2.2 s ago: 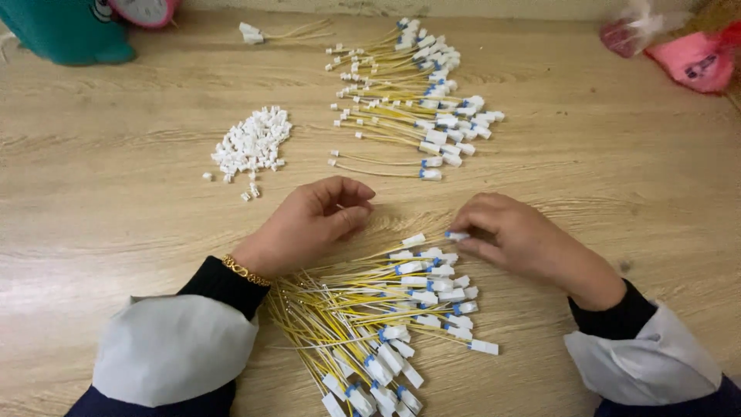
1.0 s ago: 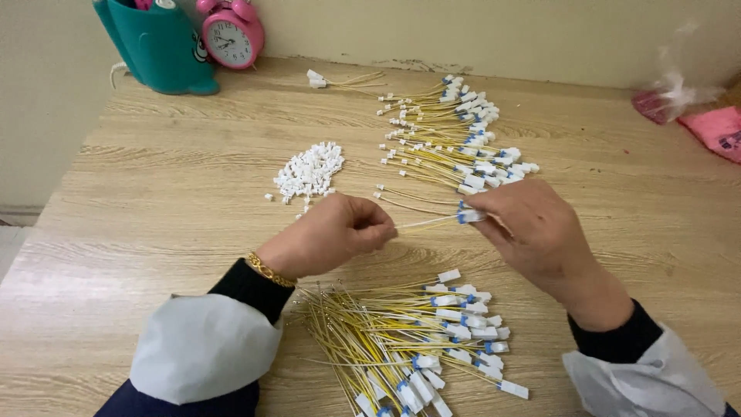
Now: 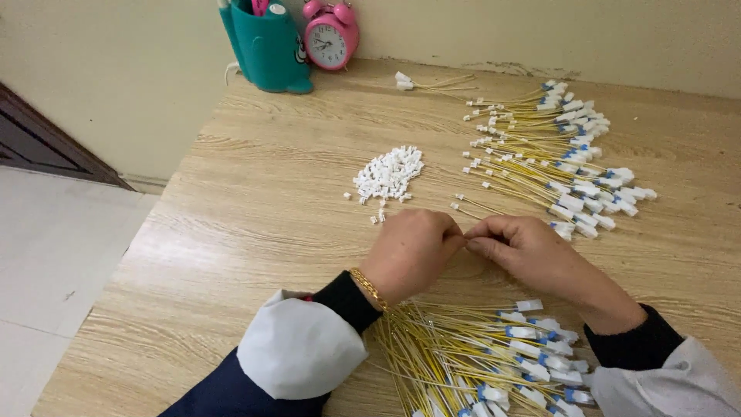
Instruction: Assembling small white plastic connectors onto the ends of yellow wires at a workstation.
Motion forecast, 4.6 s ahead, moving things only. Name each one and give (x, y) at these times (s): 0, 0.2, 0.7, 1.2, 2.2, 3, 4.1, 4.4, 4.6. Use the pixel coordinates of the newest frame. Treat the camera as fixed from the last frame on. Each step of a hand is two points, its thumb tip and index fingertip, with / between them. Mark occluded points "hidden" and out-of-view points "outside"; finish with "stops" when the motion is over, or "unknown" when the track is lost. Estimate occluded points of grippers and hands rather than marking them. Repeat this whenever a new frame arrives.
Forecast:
yellow wire pair with white and blue plug: (475, 241) (481, 240) (486, 235) (504, 219) (498, 228) (497, 235) (492, 233) (487, 222) (489, 222)
small white plastic connector: (347, 196) (363, 198) (407, 202) (457, 208) (467, 222) (468, 225) (465, 225) (463, 217) (465, 219)
left hand: (459, 239)/(459, 237) (402, 189)/(402, 174) (348, 197)/(349, 190) (454, 215)/(455, 200) (460, 223)/(469, 214) (463, 225)/(464, 205) (457, 219)/(455, 202) stops
right hand: (471, 242)/(462, 246) (475, 240)/(468, 245) (477, 239)/(472, 237) (496, 217)/(491, 218) (498, 225)/(493, 236) (496, 227)/(498, 245) (489, 224)/(488, 231) (488, 224)/(491, 235) (491, 221)/(498, 235)

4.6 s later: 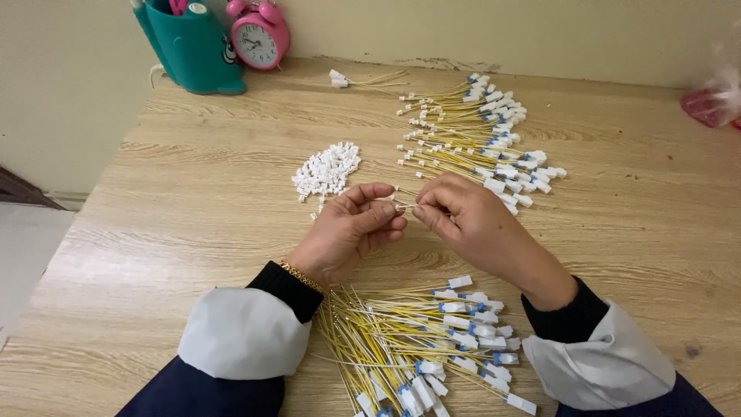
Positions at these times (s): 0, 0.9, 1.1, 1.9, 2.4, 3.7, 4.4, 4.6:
yellow wire pair with white and blue plug: (418, 207) (419, 214) (419, 215) (425, 211) (428, 212) (420, 217) (416, 212) (434, 209)
left hand: (391, 207)/(390, 192) (396, 213)/(395, 194) (394, 212)/(395, 194) (397, 217)/(396, 195) (397, 214)/(394, 189) (398, 218)/(398, 197) (387, 209)/(385, 188) (376, 201)/(377, 181)
right hand: (417, 206)/(426, 219) (420, 206)/(431, 227) (420, 207)/(429, 226) (420, 211)/(430, 220) (417, 213)/(426, 220) (415, 214)/(429, 225) (419, 216)/(422, 213) (438, 208)/(439, 203)

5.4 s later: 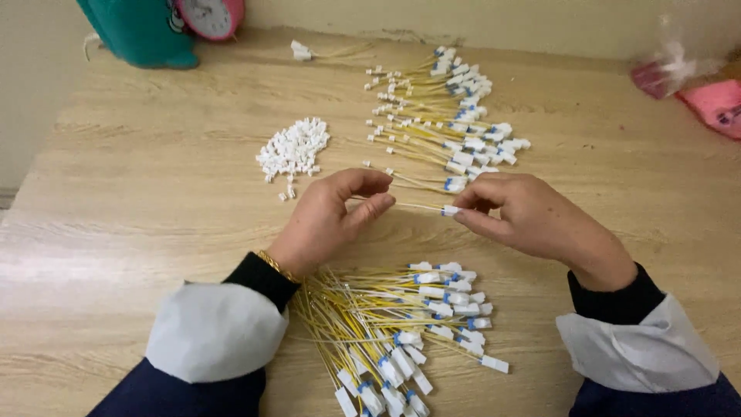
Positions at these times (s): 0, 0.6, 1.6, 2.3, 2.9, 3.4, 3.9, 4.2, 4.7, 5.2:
yellow wire pair with white and blue plug: (408, 206) (409, 209) (396, 186) (415, 194) (426, 185) (426, 189) (382, 199) (375, 198) (386, 188) (385, 198)
small white plastic connector: (282, 197) (282, 197) (282, 197) (282, 197) (282, 197) (282, 197) (282, 197) (282, 197) (282, 197) (319, 199)
left hand: (391, 202)/(391, 182) (396, 211)/(393, 205) (372, 193)/(372, 184) (348, 164)/(354, 172) (348, 170)/(353, 177) (345, 180)/(348, 188) (362, 188)/(365, 191) (367, 195)/(371, 199) (274, 188)/(275, 170) (289, 193)/(286, 188)
right hand: (459, 216)/(455, 214) (453, 213)/(453, 224) (403, 187)/(400, 198) (420, 204)/(417, 203) (443, 181)/(435, 184) (439, 194)/(432, 183) (374, 195)/(371, 195) (377, 190)/(378, 201) (386, 185)/(388, 192) (383, 196)/(384, 200)

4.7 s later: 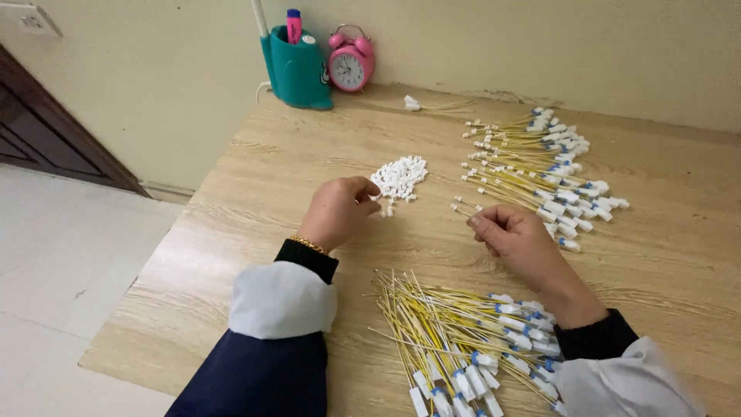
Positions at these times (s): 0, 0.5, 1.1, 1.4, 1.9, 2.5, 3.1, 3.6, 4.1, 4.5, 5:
yellow wire pair with white and blue plug: (477, 221) (476, 227) (486, 237) (482, 237) (478, 238) (489, 249) (480, 244) stops
small white plastic connector: (383, 214) (413, 221) (454, 230) (455, 233) (456, 233) (459, 240) (452, 235) (454, 237) (455, 236) (455, 239) (455, 243)
left hand: (377, 209)/(379, 195) (384, 217)/(382, 212) (450, 232)/(459, 224) (450, 232)/(461, 226) (451, 231)/(461, 228) (456, 240)/(458, 236) (449, 232)/(458, 228) (450, 233)/(462, 230) (448, 233)/(456, 230) (450, 235)/(456, 234) (450, 238)/(456, 236)
right hand: (474, 220)/(475, 227) (473, 228)/(472, 232) (482, 241)/(482, 242) (481, 238)/(482, 245) (483, 233)/(481, 245) (471, 248)/(471, 247) (481, 239)/(475, 243) (478, 242)/(476, 246) stops

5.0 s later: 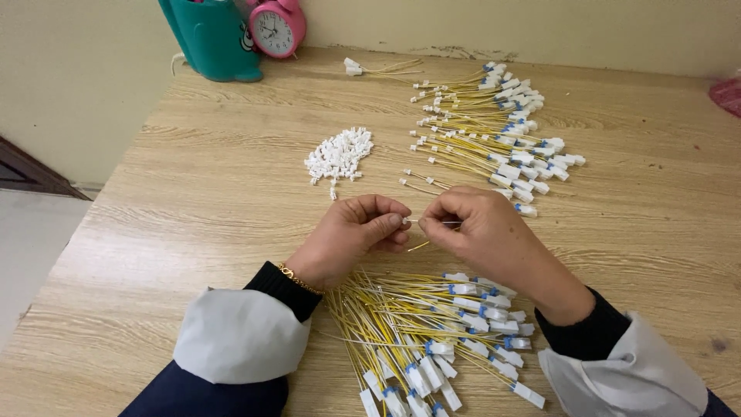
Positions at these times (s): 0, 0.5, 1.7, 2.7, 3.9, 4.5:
yellow wire pair with white and blue plug: (433, 226) (433, 224) (426, 210) (425, 209) (420, 214) (439, 234)
small white plastic connector: (405, 221) (407, 220) (401, 211) (404, 212) (401, 213) (392, 259)
left hand: (399, 217)/(406, 214) (401, 217)/(407, 214) (392, 208)/(394, 190) (395, 213)/(396, 193) (393, 211)/(392, 193) (394, 219)/(401, 209)
right hand: (420, 220)/(425, 228) (419, 219)/(422, 228) (418, 214)/(425, 225) (424, 207)/(429, 224) (421, 213)/(417, 218) (453, 213)/(446, 197)

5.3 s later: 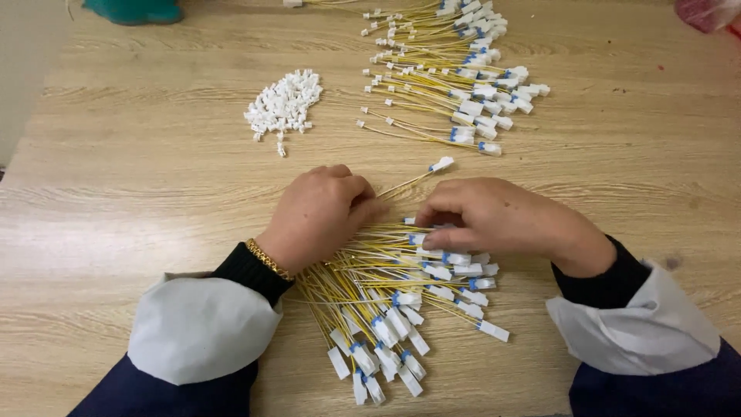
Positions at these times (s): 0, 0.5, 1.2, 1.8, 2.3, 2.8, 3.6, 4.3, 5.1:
yellow wire pair with white and blue plug: (408, 182) (407, 176) (411, 154) stops
yellow wire pair with white and blue plug: hidden (379, 243) (379, 215) (408, 173) (425, 164) (397, 178) (372, 166) (371, 169) (375, 162)
left hand: (382, 202)/(367, 201) (374, 180)/(365, 177) (389, 178)/(391, 178) (394, 174)/(396, 183) (354, 174)/(357, 180) (352, 179)/(354, 182) (353, 174)/(353, 176) (274, 127)/(274, 116) (327, 137)/(330, 133)
right hand: (423, 240)/(423, 230) (457, 246)/(452, 227) (423, 205)/(426, 200) (458, 172)/(449, 155) (491, 160)/(488, 141) (436, 180)/(426, 149) (371, 157)/(369, 172) (371, 175)/(370, 180) (373, 164)/(371, 174)

